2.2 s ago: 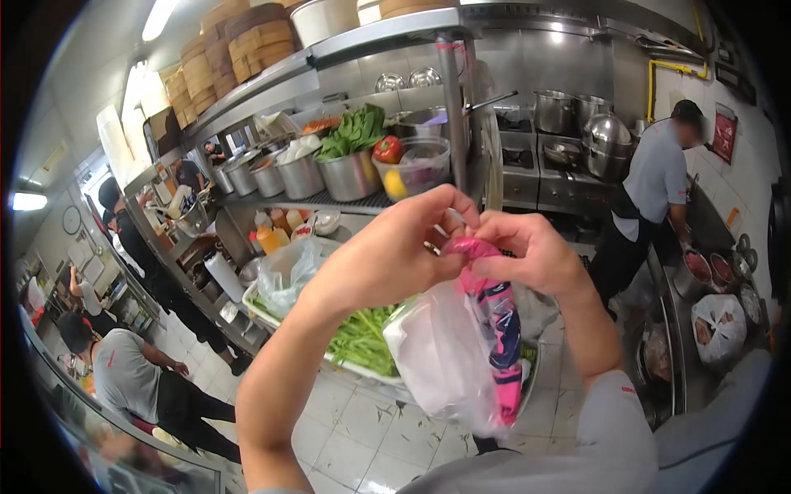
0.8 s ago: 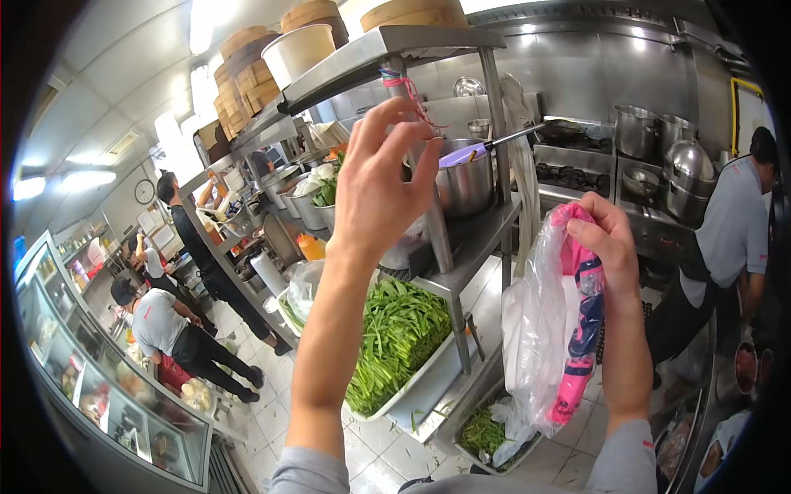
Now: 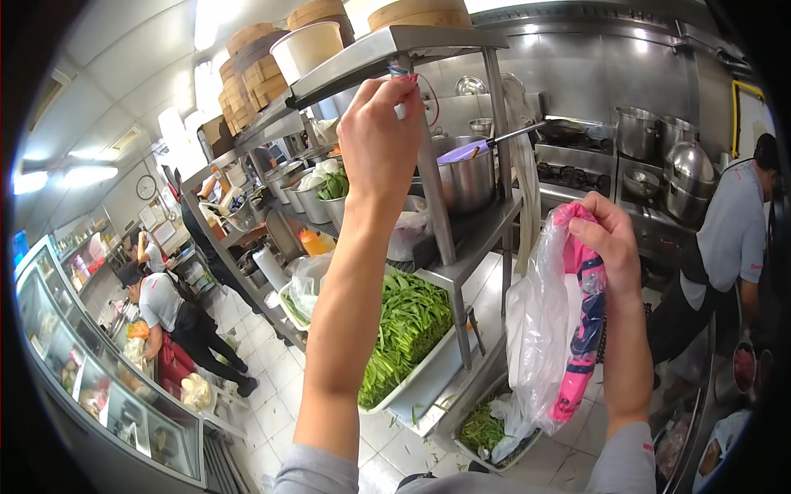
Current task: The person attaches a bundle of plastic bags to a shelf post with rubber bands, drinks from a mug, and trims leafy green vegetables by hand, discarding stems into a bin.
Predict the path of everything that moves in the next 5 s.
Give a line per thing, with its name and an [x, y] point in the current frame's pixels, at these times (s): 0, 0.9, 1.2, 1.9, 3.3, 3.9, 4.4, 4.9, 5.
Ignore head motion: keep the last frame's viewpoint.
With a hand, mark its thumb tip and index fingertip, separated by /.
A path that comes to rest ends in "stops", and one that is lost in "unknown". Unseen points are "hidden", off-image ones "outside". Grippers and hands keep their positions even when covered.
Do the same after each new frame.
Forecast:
bundle of clear plastic bags in pink and navy wrapper: [555, 316] [569, 324] [561, 315] [530, 245] [502, 218] [503, 212] [495, 225] [488, 227] [489, 227]
thin red rubber band: [429, 99] [421, 99] [409, 108] [413, 83] [425, 98] [424, 101] [422, 102] [422, 102] [421, 96]
left hand: [414, 94]/[410, 93] [426, 128]/[423, 116] [386, 149]/[403, 133] [394, 83]/[395, 71] [443, 128]/[436, 119] [399, 86]/[402, 92] [387, 100]/[379, 94] [392, 96]/[396, 92] [417, 100]/[415, 102]
right hand: [574, 223]/[570, 223] [592, 229]/[589, 230] [583, 218]/[578, 219] [502, 126]/[486, 108] [433, 94]/[434, 99] [431, 85]/[435, 92] [443, 93]/[436, 97] [436, 94]/[426, 96] [436, 96]/[424, 98]

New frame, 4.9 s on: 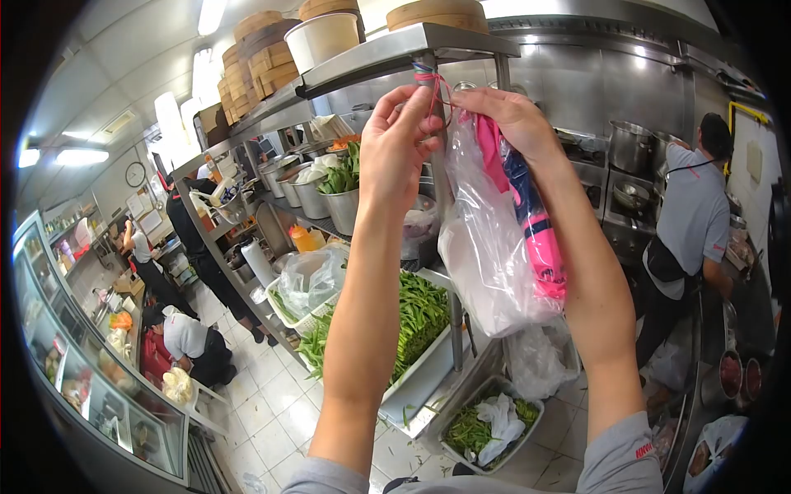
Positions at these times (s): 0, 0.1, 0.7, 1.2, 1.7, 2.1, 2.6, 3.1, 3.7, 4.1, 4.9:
bundle of clear plastic bags in pink and navy wrapper: [501, 228] [502, 228] [500, 233] [497, 231] [501, 231] [501, 224] [499, 227] [503, 219] [502, 220] [494, 227] [507, 269]
left hand: [418, 92]/[420, 88] [443, 98]/[438, 100] [401, 82]/[421, 80] [423, 96]/[444, 105] [435, 103]/[437, 104] [418, 100]/[420, 102] [416, 100]/[407, 94] [429, 90]/[425, 91] [448, 85]/[449, 107] [440, 90]/[443, 105] [433, 122]/[448, 100]
right hand: [460, 94]/[447, 95] [460, 96]/[446, 98] [457, 110]/[443, 112] [454, 99]/[434, 104] [458, 100]/[445, 102] [456, 92]/[445, 95] [454, 102]/[450, 104] [460, 83]/[458, 78] [456, 102]/[452, 91] [455, 111]/[456, 96] [476, 159]/[460, 139]

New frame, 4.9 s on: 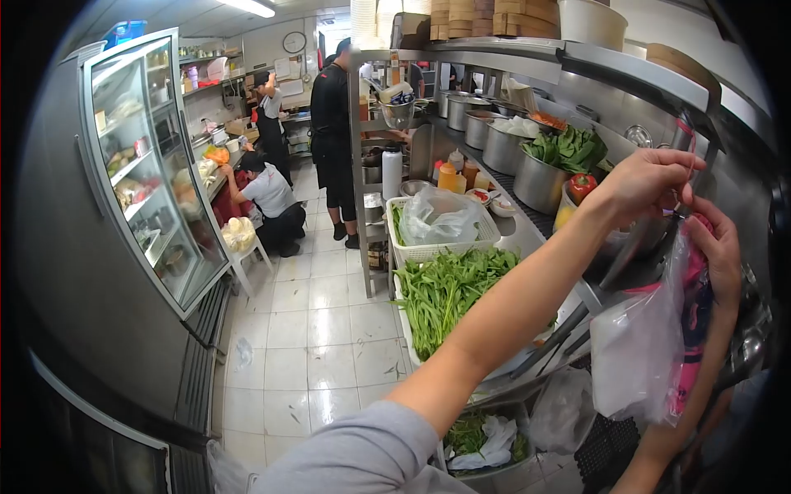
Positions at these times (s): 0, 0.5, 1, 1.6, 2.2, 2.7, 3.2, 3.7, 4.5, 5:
bundle of clear plastic bags in pink and navy wrapper: [655, 324] [659, 291] [650, 285] [664, 294] [671, 281] [674, 278] [692, 289] [689, 284] [676, 249] [666, 261]
thin red rubber band: [691, 167] [695, 153] [689, 152] hidden hidden hidden [681, 155] [687, 147] hidden hidden
left hand: [685, 174]/[697, 164] [697, 188]/[692, 177] [680, 175]/[670, 157] [720, 147]/[722, 147] [712, 149]/[708, 124] [680, 217]/[664, 147] [674, 170]/[670, 153] [672, 160]/[669, 148] [688, 149]/[679, 152] [683, 148]/[679, 149]
right hand: [689, 223]/[682, 197] [714, 172]/[710, 158] [691, 164]/[686, 150] [711, 192]/[707, 177] [721, 181]/[715, 163] [722, 180]/[718, 165] [713, 186]/[708, 171] [691, 185]/[683, 161] [702, 168]/[693, 141] [703, 181]/[700, 150]

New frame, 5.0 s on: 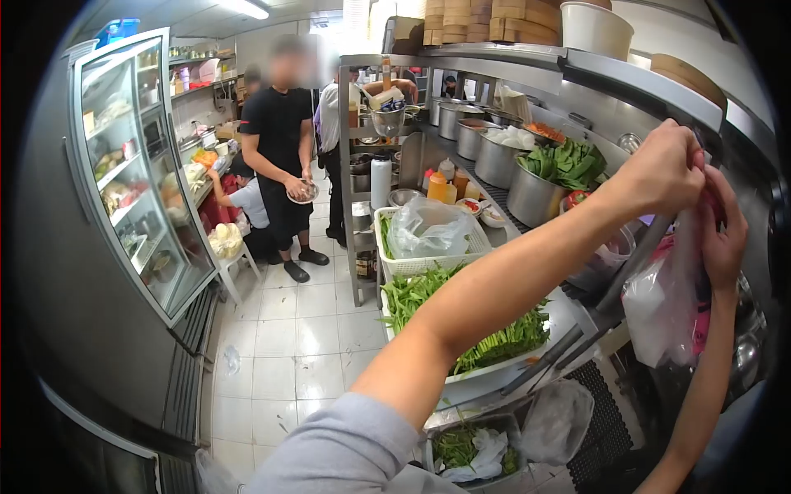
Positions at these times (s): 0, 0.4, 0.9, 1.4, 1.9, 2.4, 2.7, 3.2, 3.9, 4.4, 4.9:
bundle of clear plastic bags in pink and navy wrapper: [667, 287] [678, 282] [681, 301] [699, 302] [698, 293] [697, 295] [701, 286] [703, 301] [667, 315] [659, 310] [678, 280]
left hand: [693, 170]/[689, 170] [697, 176]/[688, 175] [702, 170]/[696, 163] [697, 174]/[691, 166] [691, 186]/[684, 179] [682, 175]/[687, 174] [673, 165]/[681, 168] [685, 158]/[673, 159] [685, 148]/[676, 147] [687, 146]/[677, 151] [697, 168]/[688, 162]
right hand: [710, 203]/[709, 170] [710, 191]/[706, 163] [713, 209]/[708, 172] [708, 205]/[706, 171] [699, 202]/[694, 169] [695, 204]/[688, 166] [698, 202]/[689, 165] [701, 199]/[687, 161] [695, 195]/[707, 151] [697, 195]/[697, 138] [697, 162]/[700, 149]

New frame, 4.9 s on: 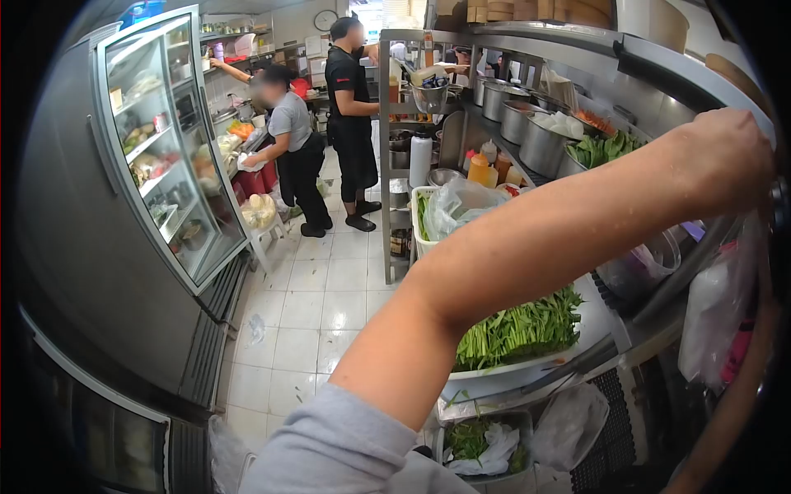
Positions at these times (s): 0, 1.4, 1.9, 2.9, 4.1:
bundle of clear plastic bags in pink and navy wrapper: [721, 309] [727, 309] [707, 337] [677, 348] [687, 342]
left hand: [754, 188]/[744, 179] [751, 191]/[750, 188] [746, 189]/[759, 202] [747, 236]/[745, 200] [761, 171]/[757, 170]
right hand: [754, 180]/[758, 167] [756, 182]/[757, 171] [772, 218]/[769, 193] [759, 214]/[751, 189] [763, 183]/[758, 160]

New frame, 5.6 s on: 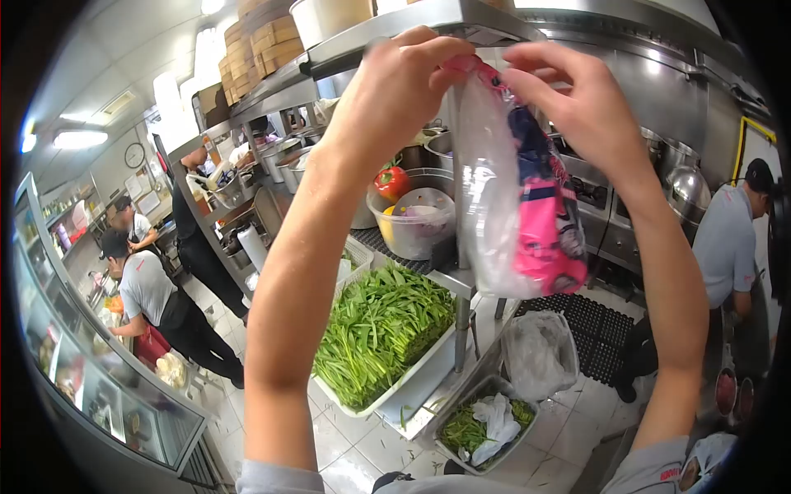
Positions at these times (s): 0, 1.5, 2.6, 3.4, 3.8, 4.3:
bundle of clear plastic bags in pink and navy wrapper: [517, 185] [552, 190] [530, 216] [543, 214] [531, 226] [531, 199]
thin red rubber band: hidden [468, 98] [470, 97] [481, 76] [492, 93] [492, 93]
left hand: [455, 69]/[471, 47] [472, 57]/[482, 45] [451, 68]/[462, 54] [493, 164]/[504, 145] [486, 169]/[494, 123] [486, 278]/[484, 222]
right hand: [508, 80]/[507, 57] [502, 65]/[490, 63] [504, 99]/[496, 75] [519, 73]/[504, 84] [554, 157]/[537, 97] [589, 156]/[558, 117]

